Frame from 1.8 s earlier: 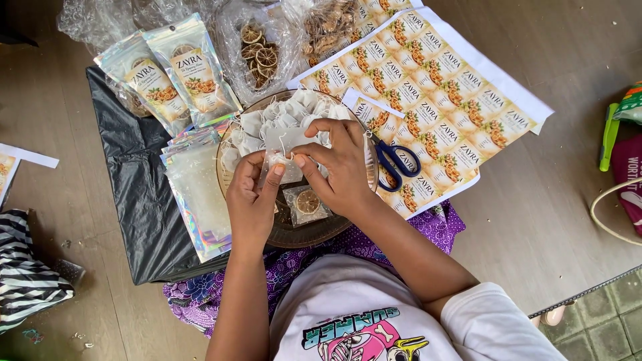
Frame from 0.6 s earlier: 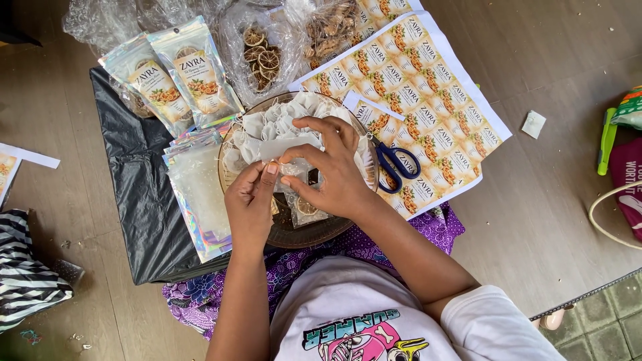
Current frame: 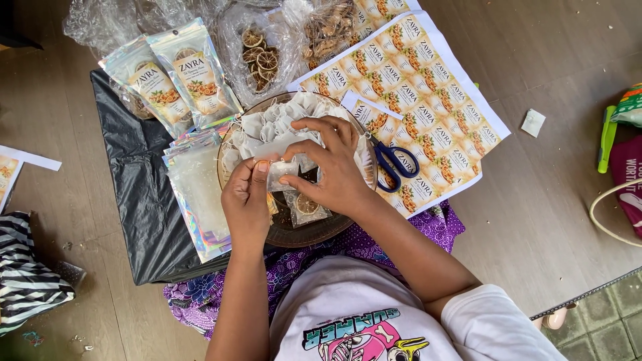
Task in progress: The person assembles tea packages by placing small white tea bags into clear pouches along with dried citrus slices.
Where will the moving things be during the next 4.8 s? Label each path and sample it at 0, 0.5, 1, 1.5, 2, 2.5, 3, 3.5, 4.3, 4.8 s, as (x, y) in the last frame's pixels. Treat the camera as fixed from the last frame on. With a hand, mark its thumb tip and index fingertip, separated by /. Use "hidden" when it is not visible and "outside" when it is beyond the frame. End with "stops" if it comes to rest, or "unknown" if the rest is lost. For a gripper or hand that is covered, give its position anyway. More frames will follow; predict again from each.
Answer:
left hand: (262, 163)/(273, 156) (271, 165)/(276, 160) (269, 165)/(276, 161) (269, 167)/(276, 163) (262, 165)/(273, 156) (291, 170)/(280, 155) (297, 171)/(287, 155) (263, 164)/(276, 165) (279, 172)/(279, 165) (272, 176)/(268, 165)
right hand: (277, 176)/(285, 157) (280, 172)/(285, 173) (280, 174)/(286, 173) (279, 178)/(286, 174) (282, 171)/(292, 165) (285, 168)/(289, 153) (288, 167)/(292, 167) (285, 168)/(290, 157) (292, 174)/(296, 159) (291, 58)/(281, 47)

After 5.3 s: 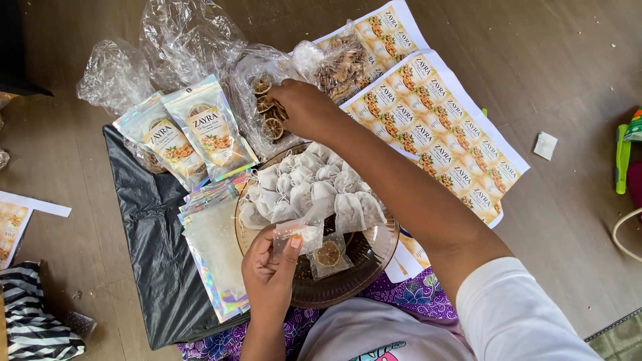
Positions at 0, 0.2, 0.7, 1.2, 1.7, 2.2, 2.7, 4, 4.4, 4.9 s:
dried citrus slice: hidden hidden hidden hidden hidden hidden (275, 130) (309, 232) (306, 239) (306, 246)
left hand: (296, 243)/(288, 228) (299, 244)/(293, 228) (300, 243)/(294, 229) (299, 243)/(293, 229) (297, 243)/(292, 231) (297, 243)/(291, 228) (293, 234)/(286, 221) (283, 236)/(294, 215) (289, 236)/(294, 211) (287, 236)/(288, 210)
right hand: (291, 121)/(274, 102) (293, 108)/(273, 89) (288, 101)/(269, 89) (292, 93)/(284, 97) (284, 95)/(282, 107) (274, 93)/(267, 89) (282, 135)/(281, 125) (316, 222)/(316, 217) (302, 252)/(309, 227) (305, 240)/(311, 237)

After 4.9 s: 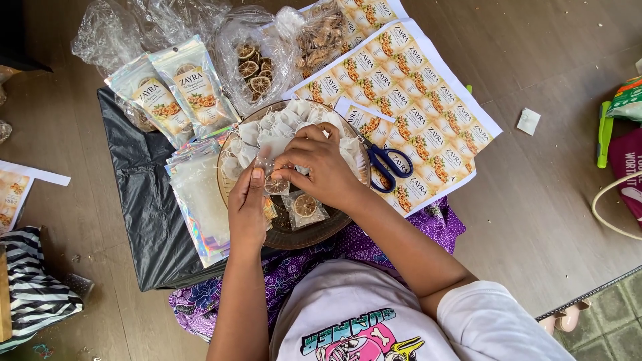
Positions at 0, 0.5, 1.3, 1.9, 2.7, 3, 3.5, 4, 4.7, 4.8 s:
small clear pouch with white tea bag: (275, 173) (272, 175) (279, 164) (281, 177) (283, 185) (281, 185) (283, 180) (277, 172) (282, 178) (284, 177)
left hand: (258, 172)/(262, 151) (276, 178)/(254, 144) (266, 169)/(256, 160) (257, 170)/(250, 161) (256, 174)/(265, 179) (251, 177)/(266, 184) (270, 177)/(271, 162) (266, 173)/(265, 164) (260, 170)/(273, 192) (276, 170)/(280, 173)
right hand: (274, 173)/(279, 171) (274, 168)/(272, 167) (287, 161)/(289, 137) (293, 159)/(294, 148) (296, 160)/(295, 163) (300, 163)/(298, 171) (301, 166)/(302, 173) (282, 171)/(283, 160) (290, 165)/(297, 164) (289, 168)/(298, 168)

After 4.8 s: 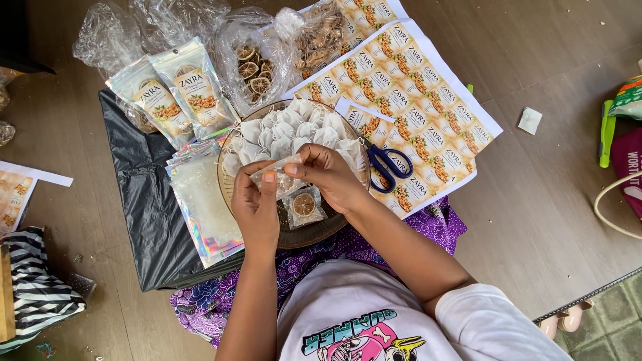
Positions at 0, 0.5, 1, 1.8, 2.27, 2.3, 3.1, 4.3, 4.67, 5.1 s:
left hand: (273, 170)/(277, 173) (267, 168)/(279, 161) (267, 171)/(263, 177) (268, 173)/(265, 180) (281, 174)/(272, 175) (279, 174)/(271, 174) (275, 173)/(267, 179) (260, 173)/(262, 170) (261, 173)/(262, 163) (259, 175)/(259, 169)
right hand: (287, 168)/(295, 168) (294, 155)/(302, 158) (292, 160)/(302, 159) (293, 160)/(300, 161) (295, 163)/(301, 164) (296, 162)/(302, 163) (284, 169)/(289, 166) (296, 160)/(296, 164) (298, 155)/(300, 161) (296, 159)/(299, 164)

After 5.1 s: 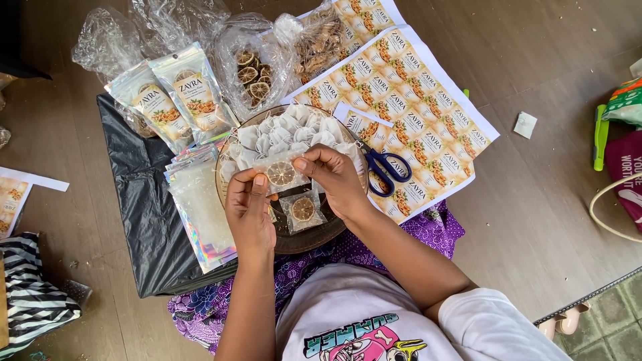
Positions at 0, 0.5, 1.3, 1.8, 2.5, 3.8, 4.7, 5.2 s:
small clear pouch with white tea bag: (282, 173) (279, 178) (282, 176) (289, 183) (261, 180) (281, 175) (281, 172) (278, 177)
dried citrus slice: (281, 173) (280, 180) (283, 176) (290, 186) (260, 182) (281, 175) (281, 172) (279, 178)
left hand: (260, 177)/(260, 171) (279, 179)/(273, 171) (265, 176)/(262, 179) (277, 177)/(277, 180) (241, 174)/(241, 180) (262, 176)/(260, 165) (259, 175)/(262, 179) (279, 172)/(276, 171)
right hand: (297, 162)/(299, 166) (291, 168)/(293, 170) (293, 166)/(299, 170) (285, 175)/(288, 172) (280, 183)/(281, 173) (297, 161)/(295, 161) (298, 160)/(299, 164) (294, 164)/(295, 166)

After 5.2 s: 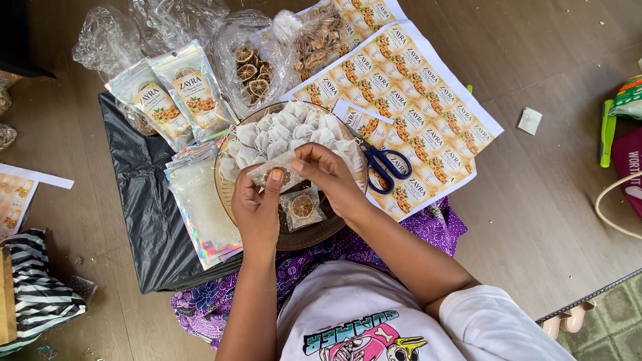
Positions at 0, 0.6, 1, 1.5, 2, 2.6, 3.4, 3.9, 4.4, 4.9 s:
small clear pouch with white tea bag: (277, 174) (284, 168) (270, 165) (279, 170) (275, 165) (314, 166) (321, 204) (318, 207) (305, 213) (279, 209)
dried citrus slice: (278, 175) (284, 169) hidden hidden hidden (314, 166) (321, 204) (319, 206) (300, 207) (279, 208)
left hand: (278, 169)/(275, 169) (271, 173)/(270, 168) (266, 173)/(259, 158) (264, 174)/(266, 164) (277, 179)/(264, 155) (302, 202)/(283, 163) (301, 224)/(287, 193) (313, 224)/(310, 204) (303, 213)/(303, 199) (239, 207)/(238, 198)
right hand: (293, 162)/(294, 164) (300, 159)/(299, 163) (287, 164)/(275, 151) (292, 160)/(293, 164) (281, 185)/(275, 160) (333, 159)/(331, 157) (337, 197)/(331, 181) (322, 206)/(313, 190) (306, 203)/(298, 196) (291, 210)/(282, 199)

